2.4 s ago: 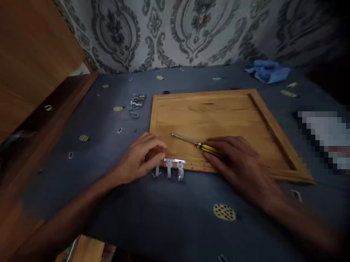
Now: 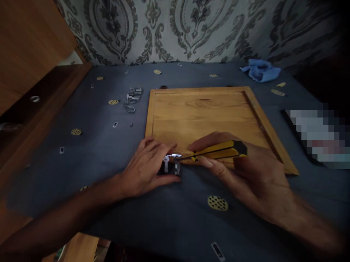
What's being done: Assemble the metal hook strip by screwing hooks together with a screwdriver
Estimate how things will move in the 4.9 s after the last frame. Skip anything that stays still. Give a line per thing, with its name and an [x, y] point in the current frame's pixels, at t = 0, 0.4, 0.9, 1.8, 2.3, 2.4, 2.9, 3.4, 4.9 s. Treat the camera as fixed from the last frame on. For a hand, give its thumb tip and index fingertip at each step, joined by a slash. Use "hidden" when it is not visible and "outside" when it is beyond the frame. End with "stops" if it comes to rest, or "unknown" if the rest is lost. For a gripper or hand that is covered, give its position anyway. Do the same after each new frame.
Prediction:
yellow and black screwdriver: [211, 153] [201, 144] [186, 154] [199, 157] [193, 159] [193, 160] [231, 155] [233, 154] [206, 151]
left hand: [181, 179]/[179, 149] [183, 178]/[177, 151] [184, 178]/[179, 151] [181, 176]/[177, 148] [184, 176]/[176, 155] [182, 176]/[176, 154] [179, 180]/[177, 142] [179, 180]/[176, 141] [180, 178]/[177, 150]
right hand: [194, 158]/[192, 155] [198, 127]/[197, 153] [181, 137]/[207, 172] [187, 139]/[196, 174] [178, 142]/[199, 179] [180, 142]/[198, 181] [236, 128]/[234, 175] [227, 129]/[232, 170] [201, 126]/[198, 161]

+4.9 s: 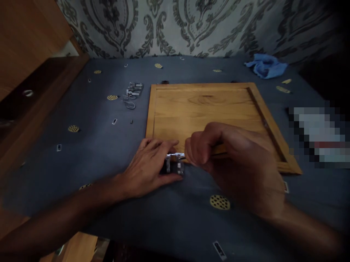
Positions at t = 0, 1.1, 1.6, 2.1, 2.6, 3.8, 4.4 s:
yellow and black screwdriver: [214, 151] [195, 134] stops
left hand: [182, 177]/[179, 148] [136, 112]/[135, 105] [118, 103]/[115, 98] [127, 104]/[124, 98] [126, 103]/[126, 100] [130, 106]/[127, 101] [128, 102]/[126, 99]
right hand: [212, 125]/[206, 163] [222, 116]/[216, 114] [228, 125]/[217, 124] [228, 128]/[215, 127] [228, 128]/[214, 128] stops

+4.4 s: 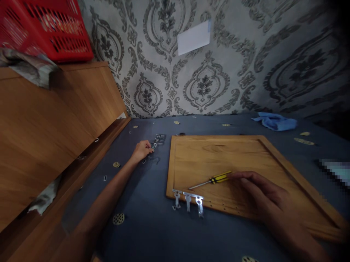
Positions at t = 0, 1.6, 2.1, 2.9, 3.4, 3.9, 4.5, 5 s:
left hand: [154, 147]/[152, 144] [157, 143]/[156, 139] [156, 143]/[154, 139] [157, 142]/[155, 138] [159, 136]/[157, 132] unknown
right hand: [238, 177]/[230, 178] [239, 177]/[237, 183] [238, 177]/[239, 184] [237, 177]/[239, 184] [238, 176]/[231, 180] [238, 178]/[235, 184] [237, 178]/[229, 180] [236, 177]/[229, 180]

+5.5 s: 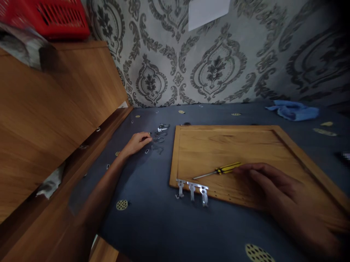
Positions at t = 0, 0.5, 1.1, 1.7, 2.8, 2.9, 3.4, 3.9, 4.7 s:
single silver metal hook: [149, 139] [150, 143] [209, 207] [223, 196] [219, 198] [219, 198] [219, 199] [218, 200] [217, 201]
left hand: [154, 140]/[151, 142] [155, 143]/[153, 145] [208, 195]/[208, 200] [209, 182]/[214, 176] [217, 212]/[223, 182] [216, 211]/[221, 182] [213, 210]/[219, 178] [210, 211]/[219, 178] [214, 212]/[217, 186]
right hand: [246, 169]/[237, 171] [245, 171]/[237, 172] [215, 220]/[208, 218] [222, 202]/[229, 218] [218, 204]/[222, 218] [218, 204]/[223, 219] [223, 209]/[227, 221] [223, 218]/[233, 244] [224, 233]/[227, 257]

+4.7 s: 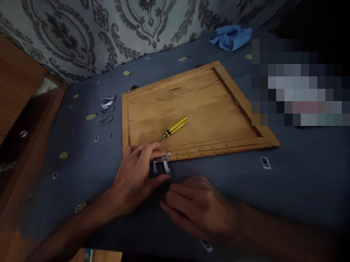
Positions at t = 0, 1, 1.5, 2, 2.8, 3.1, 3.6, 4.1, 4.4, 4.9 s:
left hand: [166, 173]/[163, 150] [166, 172]/[161, 152] [165, 172]/[161, 151] [166, 172]/[161, 151] [170, 178]/[159, 140] stops
right hand: [165, 198]/[172, 212] [187, 164]/[168, 158] [188, 166]/[166, 165] [188, 167]/[168, 165] [188, 169]/[165, 165] [188, 170]/[165, 166] [188, 170]/[160, 163] [191, 169]/[168, 166] [192, 167]/[168, 165] [191, 169]/[165, 164]

